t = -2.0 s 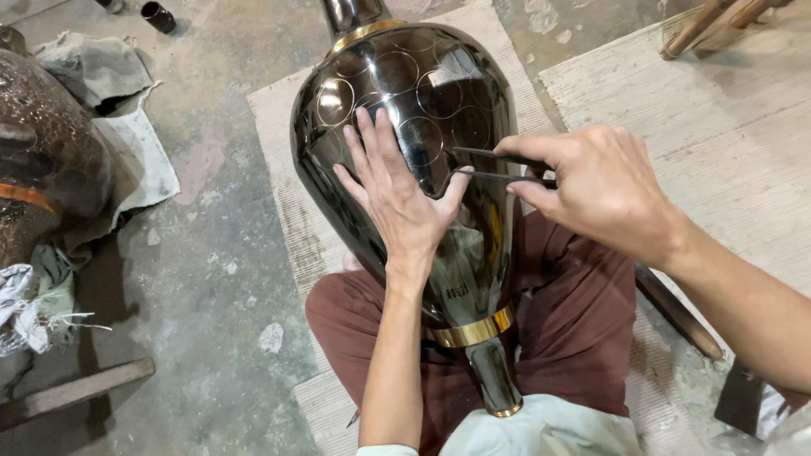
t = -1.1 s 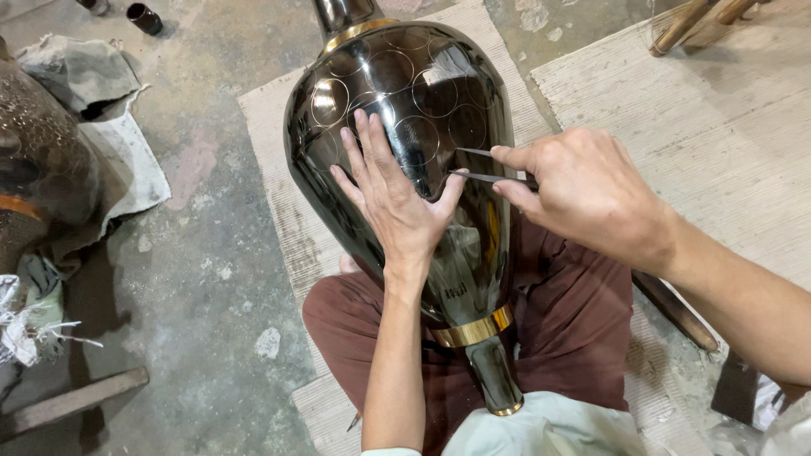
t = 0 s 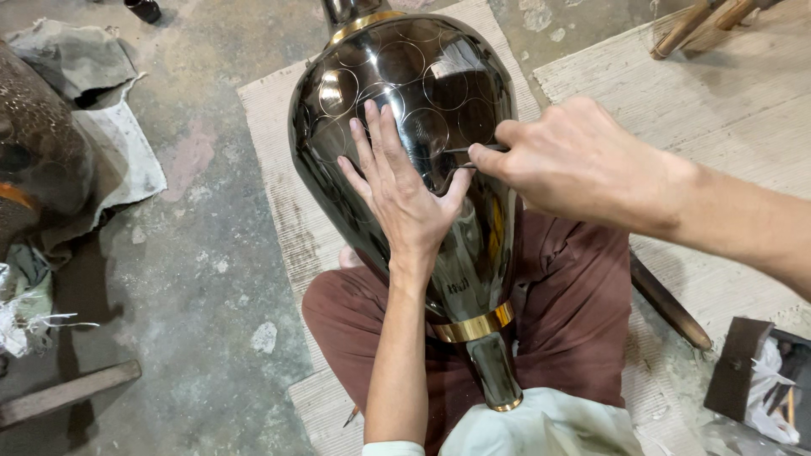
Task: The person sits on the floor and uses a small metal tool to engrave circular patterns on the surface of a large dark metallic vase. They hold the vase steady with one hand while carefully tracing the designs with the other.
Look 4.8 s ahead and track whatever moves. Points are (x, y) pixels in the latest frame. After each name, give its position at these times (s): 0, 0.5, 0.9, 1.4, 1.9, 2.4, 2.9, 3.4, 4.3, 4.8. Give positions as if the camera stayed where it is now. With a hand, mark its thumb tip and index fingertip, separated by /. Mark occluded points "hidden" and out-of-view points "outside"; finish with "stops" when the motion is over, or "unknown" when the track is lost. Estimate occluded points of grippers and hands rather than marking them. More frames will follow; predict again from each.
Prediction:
metal divider compass tool: (488, 157) (487, 156) (477, 152) (495, 160) (516, 146) (470, 151) (491, 161) (465, 119) (481, 73) (501, 164)
left hand: (466, 170)/(379, 109) (469, 167)/(386, 107) (470, 165)/(390, 106) (485, 174)/(416, 94) (492, 147)/(489, 141) (421, 165)/(406, 65) (415, 168)/(404, 72) (379, 176)/(345, 105) (312, 199)/(271, 152) (470, 159)/(377, 95)
right hand: (519, 156)/(474, 142) (513, 159)/(467, 143) (499, 143)/(463, 131) (506, 174)/(539, 176) (483, 134)/(517, 146) (496, 151)/(485, 164) (525, 172)/(510, 155) (505, 112)/(464, 70) (488, 87)/(486, 93) (504, 180)/(505, 142)

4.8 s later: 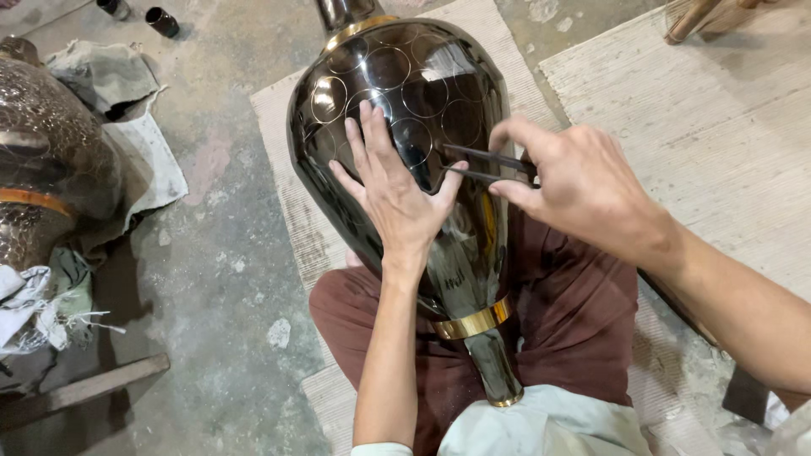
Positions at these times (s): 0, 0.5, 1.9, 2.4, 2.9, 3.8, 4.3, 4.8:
metal divider compass tool: (497, 167) (499, 163) (453, 158) (479, 162) (479, 161) (450, 162) (475, 150) (496, 174)
left hand: (469, 162)/(372, 105) (464, 172)/(375, 114) (456, 170)/(370, 117) (461, 174)/(372, 118) (462, 173)/(372, 119) (450, 179)/(372, 118) (466, 186)/(387, 116) (493, 178)/(466, 145)
right hand: (500, 183)/(501, 145) (497, 180)/(497, 144) (477, 159)/(474, 154) (480, 180)/(475, 149) (480, 176)/(477, 146) (469, 161)/(456, 148) (491, 161)/(487, 138) (482, 150)/(518, 174)

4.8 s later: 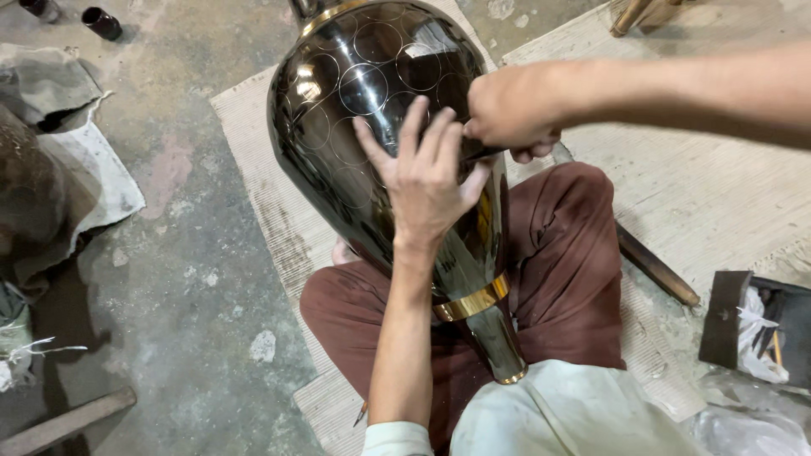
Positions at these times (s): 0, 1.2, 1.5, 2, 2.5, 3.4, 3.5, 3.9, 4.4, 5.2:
large dark glossy vase with gold bands: (402, 149) (399, 151) (400, 153) (391, 167) (393, 169) (397, 153) stops
metal divider compass tool: (488, 151) (463, 157) (451, 147) (504, 55) (471, 44) (490, 149) (492, 150) (491, 145) (492, 144) (445, 135)
left hand: (486, 154)/(458, 123) (407, 180)/(402, 87) (407, 176)/(383, 98) (309, 207)/(262, 182) (289, 217)/(288, 189) (452, 160)/(352, 110) (452, 162)/(355, 111) (454, 159)/(355, 110) stops
right hand: (474, 128)/(510, 150) (510, 141)/(468, 159) (492, 127)/(499, 109) (491, 70)/(480, 67) (468, 54)/(460, 59) (499, 173)/(483, 142) (508, 175)/(488, 142) (501, 166)/(485, 132) (506, 156)/(497, 129) (467, 133)/(448, 126)

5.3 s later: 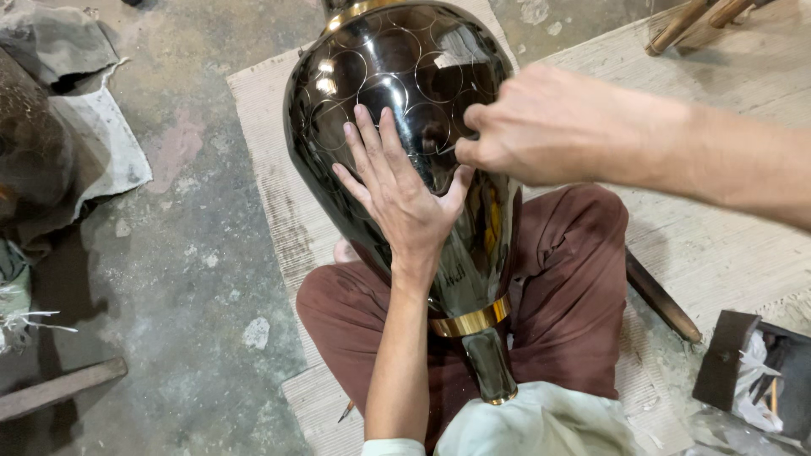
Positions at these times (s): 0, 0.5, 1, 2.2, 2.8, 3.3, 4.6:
metal divider compass tool: (466, 143) (496, 155) (481, 156) (480, 159) (477, 161) (466, 173) (465, 169)
left hand: (469, 162)/(382, 111) (472, 167)/(397, 103) (460, 220)/(424, 180) (512, 331)/(505, 378) (510, 314)/(483, 340) (549, 350)/(588, 282) outside
right hand: (489, 149)/(465, 137) (497, 160)/(532, 160) (480, 158)/(538, 172) (485, 159)/(546, 174) (486, 162)/(533, 172) (491, 166)/(512, 185) (493, 173)/(515, 191)

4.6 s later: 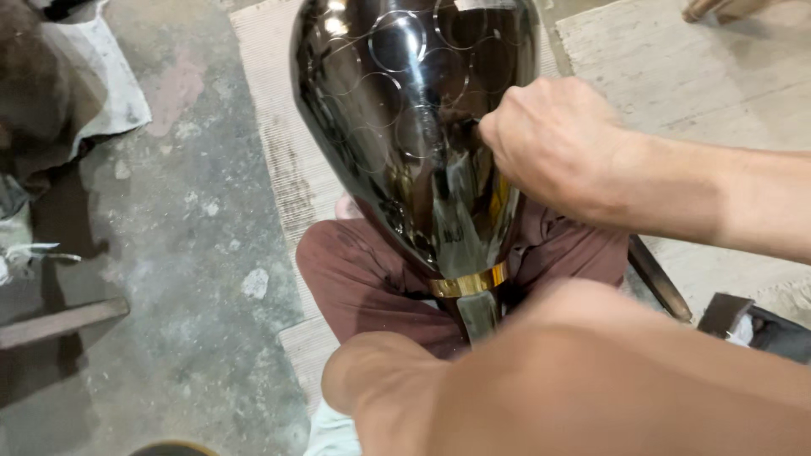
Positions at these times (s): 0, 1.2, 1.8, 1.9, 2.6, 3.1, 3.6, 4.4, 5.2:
large dark glossy vase with gold bands: (424, 114) (426, 114) (425, 118) (426, 117) (423, 121) (425, 120) (423, 124) (415, 129) (421, 125)
metal divider compass tool: (479, 124) (488, 103) (543, 130) (548, 128) (471, 121) (489, 146) (496, 150) outside (531, 121)
left hand: outside (434, 161)/(405, 87) (501, 148)/(470, 102) (510, 139)/(485, 108) (471, 168)/(461, 54) (474, 168)/(460, 56) (479, 169)/(417, 74) (364, 174)/(293, 132) (488, 135)/(385, 65)
right hand: (508, 130)/(529, 151) (519, 109)/(519, 77) (498, 115)/(539, 144) (495, 110)/(535, 143) (482, 122)/(472, 117) (519, 151)/(516, 129) (514, 126)/(489, 115) outside/(524, 40) (530, 143)/(535, 95)

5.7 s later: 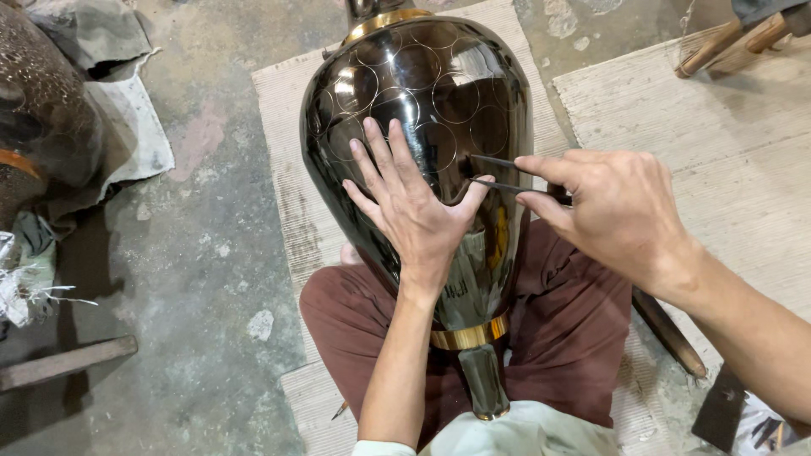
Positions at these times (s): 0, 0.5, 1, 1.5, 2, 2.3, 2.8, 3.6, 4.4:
metal divider compass tool: (520, 179) (525, 175) (499, 169) (477, 159) (496, 148) (492, 166) (506, 160) (496, 181) (569, 112)
left hand: (488, 180)/(386, 123) (486, 179)/(386, 122) (483, 180)/(387, 124) (485, 169)/(393, 119) (487, 181)/(402, 116) (496, 191)/(428, 115) (494, 169)/(493, 152) (428, 192)/(419, 99) (353, 216)/(307, 170)
right hand: (520, 198)/(522, 168) (518, 191)/(527, 161) (524, 173)/(507, 154) (502, 165)/(470, 153) (523, 157)/(509, 141) (504, 172)/(535, 189) (491, 155)/(499, 152) (521, 195)/(488, 175) (546, 109)/(533, 108)

